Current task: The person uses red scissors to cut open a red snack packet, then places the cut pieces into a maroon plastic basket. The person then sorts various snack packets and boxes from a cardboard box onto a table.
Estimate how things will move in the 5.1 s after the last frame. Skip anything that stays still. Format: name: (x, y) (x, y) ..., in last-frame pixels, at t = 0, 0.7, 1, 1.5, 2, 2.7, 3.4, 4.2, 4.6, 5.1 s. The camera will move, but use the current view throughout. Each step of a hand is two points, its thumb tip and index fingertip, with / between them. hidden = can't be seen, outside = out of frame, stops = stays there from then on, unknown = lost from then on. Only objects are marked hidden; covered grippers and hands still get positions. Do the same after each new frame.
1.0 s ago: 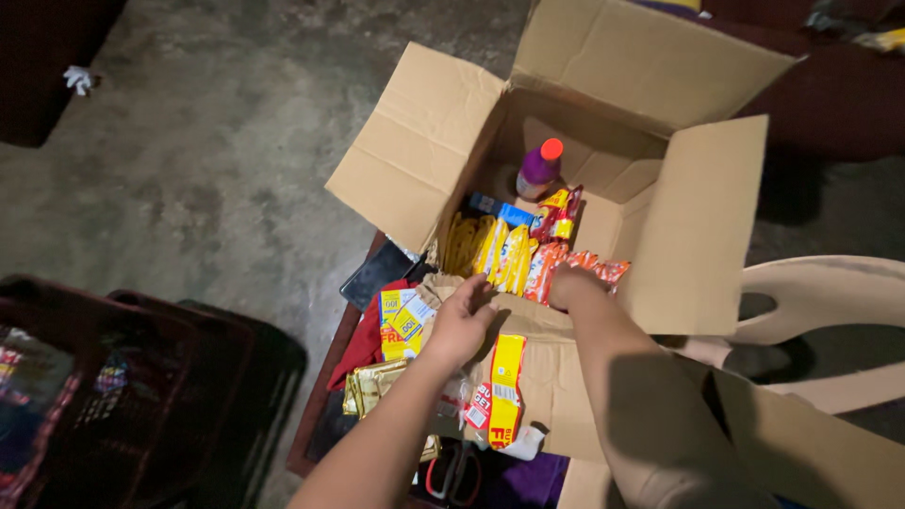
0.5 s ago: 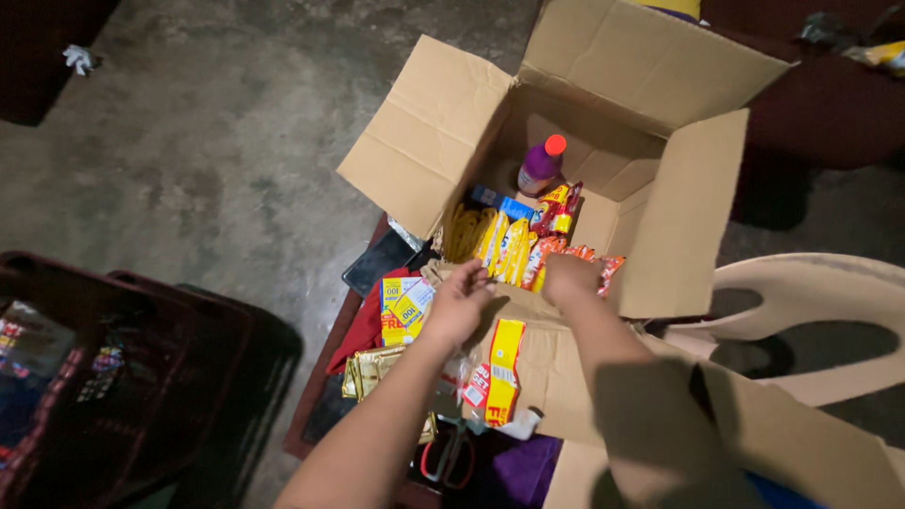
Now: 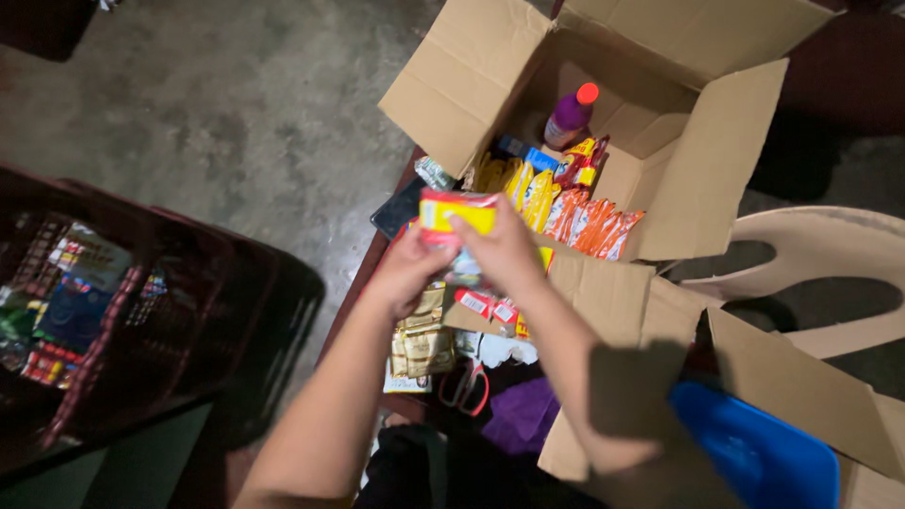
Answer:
small yellow and red box: (457, 216) (433, 277) (437, 271) (444, 261) stops
blue Baygon box: (529, 154) (529, 154) (529, 154) (529, 154) (533, 131) (541, 143) (530, 160) (504, 165) (367, 283) (379, 328)
red and yellow snack packet: (583, 163) (583, 163) (583, 163) (583, 163) (583, 163) (583, 163) (584, 149) (593, 143) (433, 289) (462, 322)
left hand: (450, 247)/(448, 225) (422, 285)/(409, 275) (486, 212)/(481, 190) (525, 212)/(514, 200) (537, 200)/(525, 189) (528, 188)/(502, 172) (541, 161)/(523, 167) (507, 175)/(495, 167) (375, 294)/(373, 286) (381, 333)/(378, 327)
right hand: (455, 221)/(481, 208) (422, 288)/(435, 259) (514, 198)/(517, 190) (548, 176)/(557, 168) (551, 158)/(554, 139) (538, 168)/(539, 157) (564, 148)/(614, 120) (592, 155)/(625, 135) (445, 314)/(456, 269) (462, 334)/(471, 311)

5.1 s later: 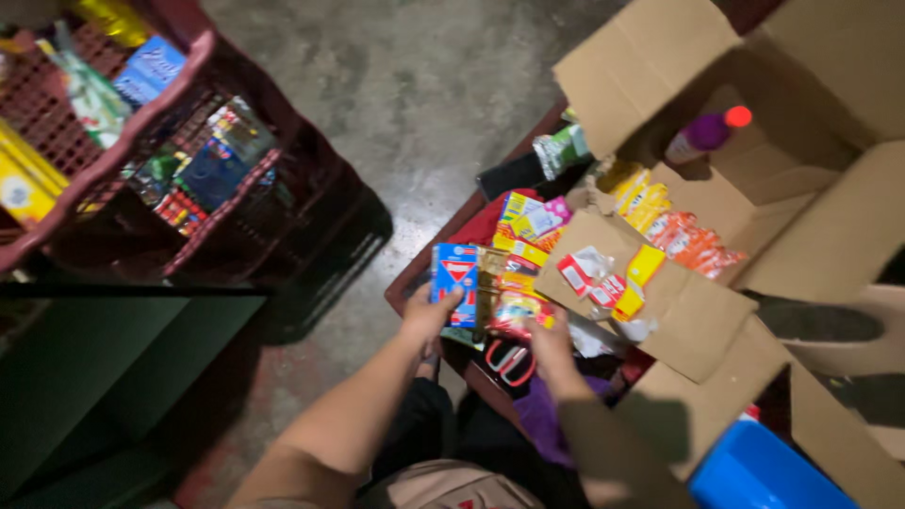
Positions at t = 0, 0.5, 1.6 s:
blue Baygon box: (454, 284) (428, 286) (416, 328)
left hand: (460, 290)/(454, 283) (427, 286)/(433, 279) (412, 361)/(408, 323)
right hand: (526, 319)/(540, 301) (539, 312)/(549, 305) (425, 289)/(423, 274)

